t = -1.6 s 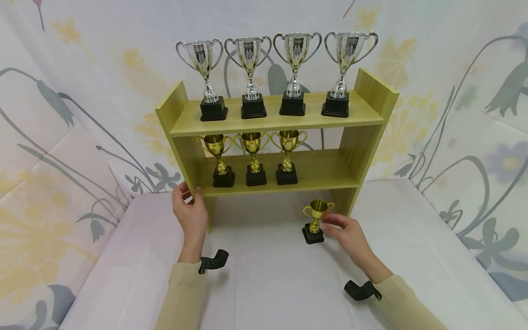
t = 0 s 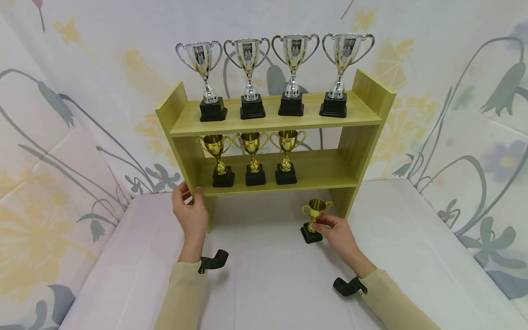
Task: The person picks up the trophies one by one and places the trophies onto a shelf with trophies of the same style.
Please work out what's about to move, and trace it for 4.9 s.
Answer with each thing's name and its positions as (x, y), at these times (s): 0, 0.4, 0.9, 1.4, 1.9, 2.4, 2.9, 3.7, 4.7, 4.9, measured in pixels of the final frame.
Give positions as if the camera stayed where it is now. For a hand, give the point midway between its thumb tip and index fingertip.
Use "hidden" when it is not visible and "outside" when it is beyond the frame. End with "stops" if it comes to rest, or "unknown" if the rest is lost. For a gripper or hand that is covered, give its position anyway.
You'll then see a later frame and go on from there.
small gold trophy with black base: (314, 220) (314, 220) (314, 221) (314, 220) (314, 220) (319, 218) (319, 217) (320, 216) (322, 211) (322, 210)
right hand: (314, 223) (313, 224) (313, 225) (313, 225) (314, 223) (318, 222) (318, 220) (318, 218) (320, 214) (320, 213)

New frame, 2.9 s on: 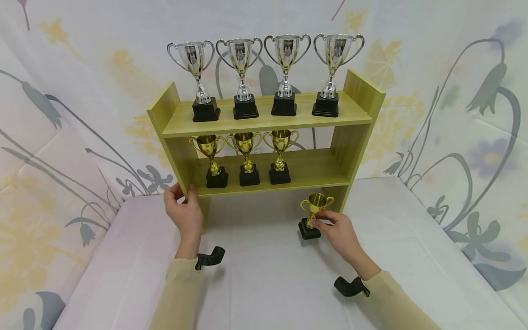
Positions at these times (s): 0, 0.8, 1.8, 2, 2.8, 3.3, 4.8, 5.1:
small gold trophy with black base: (313, 215) (314, 214) (315, 209) (316, 208) (317, 206) (318, 203) (321, 192) (322, 190)
right hand: (312, 219) (312, 217) (314, 213) (314, 212) (316, 209) (316, 206) (320, 196) (320, 194)

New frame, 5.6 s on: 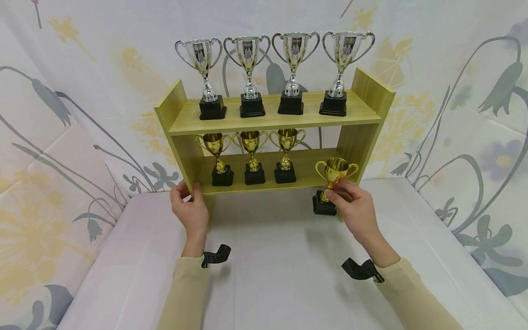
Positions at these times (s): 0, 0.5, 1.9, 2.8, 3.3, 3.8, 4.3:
small gold trophy with black base: (330, 186) (332, 182) (336, 166) (331, 162) (328, 160) (326, 157) (324, 156)
right hand: (328, 190) (331, 185) (334, 168) (332, 163) (330, 161) stops

